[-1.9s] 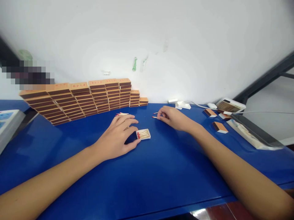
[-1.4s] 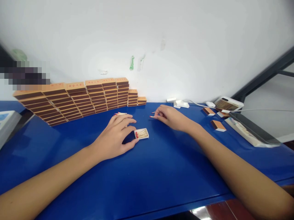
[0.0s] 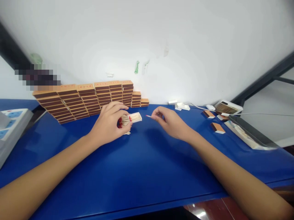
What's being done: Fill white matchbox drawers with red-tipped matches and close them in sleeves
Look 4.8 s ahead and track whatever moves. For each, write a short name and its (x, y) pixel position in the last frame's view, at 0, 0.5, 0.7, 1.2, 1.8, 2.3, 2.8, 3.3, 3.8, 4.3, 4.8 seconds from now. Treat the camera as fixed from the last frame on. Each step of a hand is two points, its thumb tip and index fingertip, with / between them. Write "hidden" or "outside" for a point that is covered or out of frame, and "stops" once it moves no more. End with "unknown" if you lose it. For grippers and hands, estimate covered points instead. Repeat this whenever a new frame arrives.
white matchbox drawer: (135, 117) (128, 112) (129, 112) (130, 113) (138, 126) (130, 114) (130, 114) (130, 114) (133, 118) (131, 114) (130, 114)
red-tipped match: hidden hidden hidden (125, 137) (139, 124) hidden hidden hidden hidden hidden hidden
red-tipped match: hidden hidden hidden hidden hidden hidden (125, 135) (125, 135) (133, 122) hidden hidden
left hand: (131, 122)/(131, 118) (123, 115)/(124, 112) (123, 115)/(123, 113) (125, 117)/(125, 114) (134, 130)/(135, 124) (126, 118)/(125, 114) (126, 117)/(125, 113) (126, 118)/(125, 113) (129, 124)/(130, 118) (127, 119)/(126, 114) (126, 118)/(126, 113)
right hand: (152, 116)/(152, 119) (124, 137)/(125, 137) (125, 135)/(128, 137) (128, 136)/(130, 138) (143, 123)/(143, 125) (135, 127)/(135, 128) (127, 135)/(127, 136) (127, 135)/(127, 136) (138, 122)/(139, 123) (134, 127)/(134, 128) (128, 135)/(128, 137)

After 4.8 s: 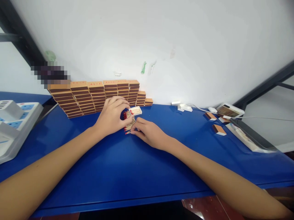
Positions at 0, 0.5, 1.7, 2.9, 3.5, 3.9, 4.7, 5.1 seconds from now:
white matchbox drawer: (136, 111) (136, 112) (136, 113) (135, 111) (135, 111) (135, 111) (142, 119) (136, 111)
small bunch of red-tipped matches: (129, 132) (133, 133) (138, 128) (133, 130) (132, 135) (129, 136) (143, 117) hidden
left hand: (132, 115)/(131, 111) (132, 116)/(132, 111) (132, 116)/(131, 112) (132, 114)/(131, 110) (132, 114)/(130, 111) (132, 115)/(131, 111) (138, 123)/(139, 118) (133, 115)/(131, 112)
right hand: (133, 132)/(133, 134) (136, 131)/(137, 134) (141, 128)/(142, 128) (133, 131)/(133, 132) (141, 132)/(140, 135) (135, 135)/(135, 136) (147, 117)/(146, 118) (137, 128)/(136, 128)

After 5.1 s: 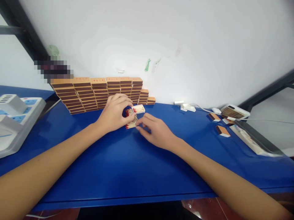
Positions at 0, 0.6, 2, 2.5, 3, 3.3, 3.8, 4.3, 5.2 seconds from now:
white matchbox drawer: (138, 109) (138, 109) (139, 109) (140, 112) (144, 117) (138, 109) stops
red-tipped match: hidden hidden (130, 129) (137, 124) hidden hidden hidden hidden hidden
left hand: (135, 113)/(134, 109) (135, 113)/(134, 109) (135, 113)/(134, 110) (136, 117)/(136, 113) (139, 121)/(141, 116) (135, 113)/(134, 109) stops
right hand: (139, 126)/(138, 126) (135, 130)/(132, 130) (135, 128)/(134, 129) (141, 122)/(142, 124) (149, 113)/(148, 114) (137, 125)/(135, 126) (134, 129)/(131, 130) (137, 128)/(138, 130) (138, 125)/(135, 125)

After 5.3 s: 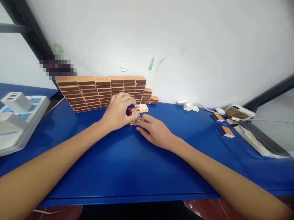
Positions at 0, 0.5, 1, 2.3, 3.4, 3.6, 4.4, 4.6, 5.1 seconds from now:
white matchbox drawer: (142, 108) (142, 108) (143, 109) (148, 116) (143, 109) (143, 108) (147, 115) (145, 111) (143, 109)
red-tipped match: hidden (133, 127) (134, 129) (148, 112) hidden hidden hidden hidden hidden
red-tipped match: hidden hidden hidden hidden (135, 129) (135, 129) (148, 114) hidden hidden
left hand: (138, 112)/(137, 108) (138, 112)/(138, 109) (138, 113)/(137, 109) (144, 120)/(145, 115) (138, 112)/(138, 108) (138, 112)/(138, 108) (143, 119)/(144, 114) (140, 116)/(141, 110) (139, 112)/(139, 107)
right hand: (139, 128)/(133, 126) (138, 127)/(134, 127) (138, 128)/(138, 129) (153, 112)/(151, 113) (139, 127)/(138, 128) (139, 127)/(140, 129) (152, 114)/(151, 115) (150, 116)/(148, 118) (139, 128)/(134, 126)

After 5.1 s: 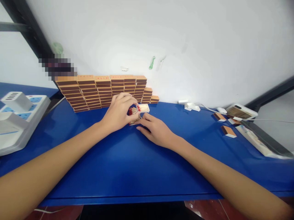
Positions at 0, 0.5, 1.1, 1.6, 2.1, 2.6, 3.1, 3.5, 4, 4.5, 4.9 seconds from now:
white matchbox drawer: (143, 108) (143, 109) (147, 114) (148, 116) (146, 113) (145, 112) (143, 110) (148, 114) (149, 115) stops
orange matchbox sleeve: (155, 98) (155, 98) (155, 98) (155, 98) (155, 98) (155, 98) (161, 96) (173, 117) (164, 116) stops
pair of red-tipped matches: hidden (135, 129) (148, 115) (149, 116) (151, 114) (153, 122) stops
left hand: (139, 112)/(139, 107) (140, 114)/(139, 108) (143, 119)/(144, 113) (144, 120)/(144, 115) (141, 117)/(141, 112) (141, 116)/(141, 110) (139, 115)/(139, 108) (143, 119)/(144, 112) stops
right hand: (139, 127)/(134, 126) (139, 128)/(139, 129) (153, 116)/(152, 117) (152, 116)/(152, 118) (155, 113)/(154, 115) (158, 105)/(160, 107) (162, 96)/(164, 99) (173, 110)/(169, 109) (166, 121)/(163, 115) (164, 123)/(160, 115) (164, 122)/(159, 112)

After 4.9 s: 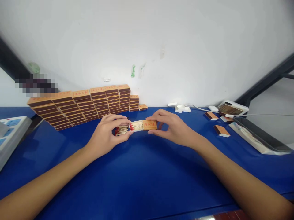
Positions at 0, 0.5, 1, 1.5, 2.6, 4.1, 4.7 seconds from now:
white matchbox drawer: (136, 126) (135, 135) hidden hidden hidden hidden hidden
orange matchbox sleeve: (150, 125) (143, 133) (145, 129) (103, 81) (36, 97) stops
left hand: (131, 132)/(131, 123) (136, 141)/(136, 130) (135, 138)/(131, 124) (139, 150)/(135, 147) (137, 147)/(131, 145) (132, 148)/(134, 134) (133, 145)/(131, 139)
right hand: (150, 132)/(144, 122) (143, 141)/(136, 128) (145, 138)/(140, 125) (100, 89)/(102, 80) (115, 79)/(117, 84) (143, 136)/(144, 133) (144, 131)/(144, 133)

